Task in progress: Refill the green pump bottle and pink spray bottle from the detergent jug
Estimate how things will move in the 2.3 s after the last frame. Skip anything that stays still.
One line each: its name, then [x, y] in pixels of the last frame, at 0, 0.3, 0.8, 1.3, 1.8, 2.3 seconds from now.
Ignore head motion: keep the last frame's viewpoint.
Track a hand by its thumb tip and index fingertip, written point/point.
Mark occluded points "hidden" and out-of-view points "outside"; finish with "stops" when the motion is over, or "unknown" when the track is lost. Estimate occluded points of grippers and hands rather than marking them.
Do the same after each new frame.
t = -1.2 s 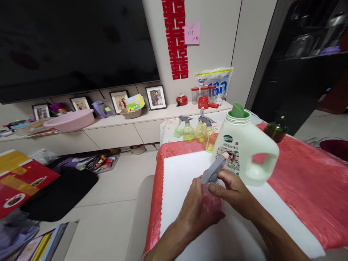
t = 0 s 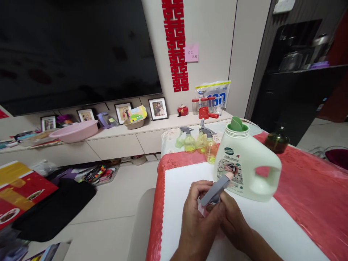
pink translucent spray bottle: [214, 221] [216, 222] [219, 225] [221, 227] [223, 226] [221, 231]
grey spray trigger head with pink nozzle: [215, 191] [215, 192] [216, 191] [220, 197] [219, 196] [218, 203]
right hand: [210, 204]/[207, 203] [210, 209]/[203, 200] [217, 205]/[204, 198] [220, 210]/[204, 198] [223, 200]/[204, 201] [215, 205]/[202, 197]

